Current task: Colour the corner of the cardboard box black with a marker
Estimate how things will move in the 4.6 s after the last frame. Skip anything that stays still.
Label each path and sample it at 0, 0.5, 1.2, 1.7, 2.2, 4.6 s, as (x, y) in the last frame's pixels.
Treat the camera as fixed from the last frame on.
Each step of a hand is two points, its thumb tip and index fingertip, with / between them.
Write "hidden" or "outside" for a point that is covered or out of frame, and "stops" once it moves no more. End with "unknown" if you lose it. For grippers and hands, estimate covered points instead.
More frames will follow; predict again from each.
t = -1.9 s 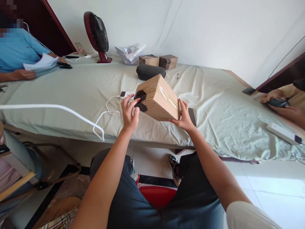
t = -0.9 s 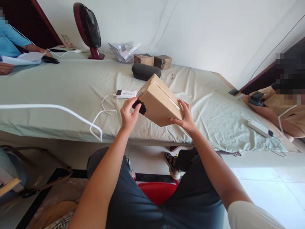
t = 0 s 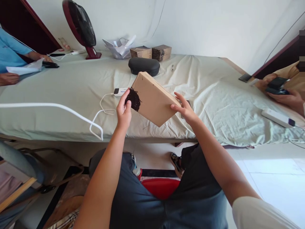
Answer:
cardboard box with black-coloured corner: (153, 99) (154, 94) (157, 97) (163, 96) (164, 95) (150, 101)
left hand: (130, 101)/(129, 90) (139, 102)/(131, 93) (140, 103)/(137, 95) (140, 101)/(137, 96) (140, 104)/(141, 100) (150, 125)/(145, 112)
right hand: (169, 106)/(173, 93) (168, 117)/(185, 86) (171, 116)/(185, 82) (177, 115)/(193, 78) (174, 119)/(191, 79) (169, 127)/(178, 82)

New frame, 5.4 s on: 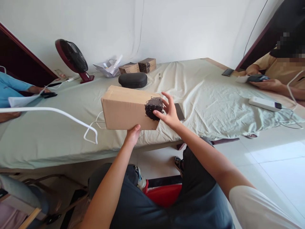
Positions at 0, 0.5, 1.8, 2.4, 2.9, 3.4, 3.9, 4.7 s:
cardboard box with black-coloured corner: (132, 109) (131, 110) (129, 110) (128, 109) (125, 109) (126, 108) (126, 110) (137, 109)
left hand: (140, 124)/(141, 115) (141, 124)/(139, 115) (141, 123)/(140, 115) (133, 120)/(137, 117) (132, 121)/(136, 117) (134, 120)/(137, 117) (133, 121)/(136, 118) (108, 114)/(120, 109)
right hand: (154, 113)/(158, 92) (154, 110)/(152, 101) (151, 108)/(157, 109) (144, 117)/(145, 102) (143, 119)/(142, 104) (144, 119)/(144, 105) (144, 121)/(144, 109) (152, 124)/(151, 101)

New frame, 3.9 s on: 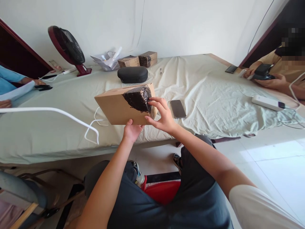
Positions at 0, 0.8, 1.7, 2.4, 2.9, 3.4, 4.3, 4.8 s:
cardboard box with black-coloured corner: (126, 105) (137, 104) (136, 105) (141, 106) (140, 108) (135, 109) (137, 111) (139, 111)
black marker pen: hidden hidden hidden hidden hidden hidden (159, 107) (158, 97)
left hand: (133, 117)/(136, 114) (106, 109)/(120, 104) (112, 116)/(109, 103) unknown
right hand: (145, 117)/(145, 104) (154, 121)/(152, 96) (155, 123)/(162, 87) (156, 128)/(159, 87) (152, 128)/(156, 89) (146, 128)/(152, 91) (153, 101)/(153, 95) (158, 103)/(154, 98)

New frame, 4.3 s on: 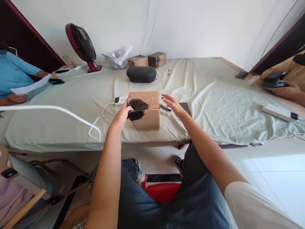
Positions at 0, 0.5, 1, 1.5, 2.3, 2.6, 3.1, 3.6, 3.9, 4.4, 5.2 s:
cardboard box with black-coloured corner: (144, 110) (147, 110) (148, 109) (129, 104) (149, 105) (154, 101) (147, 103) (144, 108) (144, 108) (145, 111) (142, 108)
black marker pen: (166, 108) (166, 98) (183, 96) (190, 97) (176, 112) (178, 121) (176, 124) (174, 123) (175, 121) (180, 123) (175, 116)
left hand: (133, 108)/(130, 96) (142, 118)/(138, 101) (145, 117)/(136, 98) (127, 109)/(120, 99) (151, 111)/(130, 92) (158, 117)/(141, 90) (163, 115)/(137, 90) (162, 111)/(145, 94) (163, 116)/(144, 97) (159, 120)/(145, 102) (151, 126)/(131, 102)
right hand: (161, 101)/(160, 96) (165, 103)/(161, 98) (176, 91)/(177, 96) (184, 91)/(181, 91) (166, 107)/(164, 106) (166, 115)/(163, 116) (165, 115)/(162, 119) (162, 113)/(160, 116) (161, 111)/(161, 111) (165, 116)/(164, 118) (163, 113)/(163, 115)

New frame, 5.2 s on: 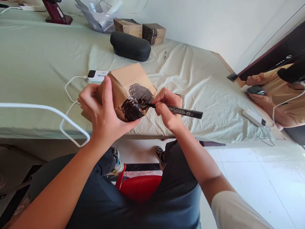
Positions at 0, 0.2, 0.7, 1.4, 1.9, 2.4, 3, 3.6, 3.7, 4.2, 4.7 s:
cardboard box with black-coloured corner: (126, 91) (126, 92) (126, 91) (124, 90) (106, 88) (104, 84) (113, 79) (109, 75) stops
black marker pen: (174, 110) (176, 107) (177, 106) (175, 111) (179, 92) (156, 89) (156, 91) (152, 104) (152, 109) (143, 119) (144, 113)
small black marker cap: (146, 86) (146, 86) (146, 86) (146, 86) (146, 86) (146, 86) (145, 86) (132, 98) (132, 98) (133, 104) (136, 103)
left hand: (137, 118)/(108, 77) (137, 118)/(109, 77) (136, 119)/(107, 77) (136, 116)/(102, 73) (116, 103)/(61, 67) (114, 98)/(68, 71) (111, 89)/(87, 68) (138, 100)/(139, 97) (134, 98)/(138, 95) (127, 100)/(139, 92) (132, 103)/(139, 94)
right hand: (156, 103)/(156, 106) (156, 102)/(156, 106) (156, 105)/(156, 108) (154, 107)/(155, 110) (165, 83)/(168, 83) (154, 93)/(151, 90) (147, 90)/(147, 90) (143, 104)/(143, 101) (146, 105)/(143, 104) (135, 117)/(133, 118) (138, 113)/(145, 111)

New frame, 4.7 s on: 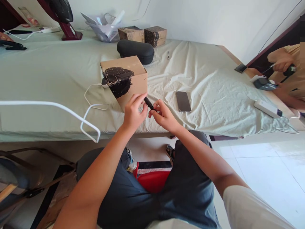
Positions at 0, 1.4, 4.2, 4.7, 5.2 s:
cardboard box with black-coloured corner: (125, 80) (128, 82) (148, 94) (137, 78) (167, 86)
black marker pen: (154, 111) (163, 99) hidden hidden hidden
small black marker cap: (148, 102) (161, 93) hidden hidden hidden
left hand: (144, 104)/(149, 95) (131, 93)/(107, 69) (125, 92)/(127, 90) (129, 108)/(123, 98) (135, 114)/(120, 78)
right hand: (150, 112)/(155, 110) (162, 101)/(159, 96) (167, 115)/(182, 72) (169, 115)/(185, 72) (173, 116)/(197, 68)

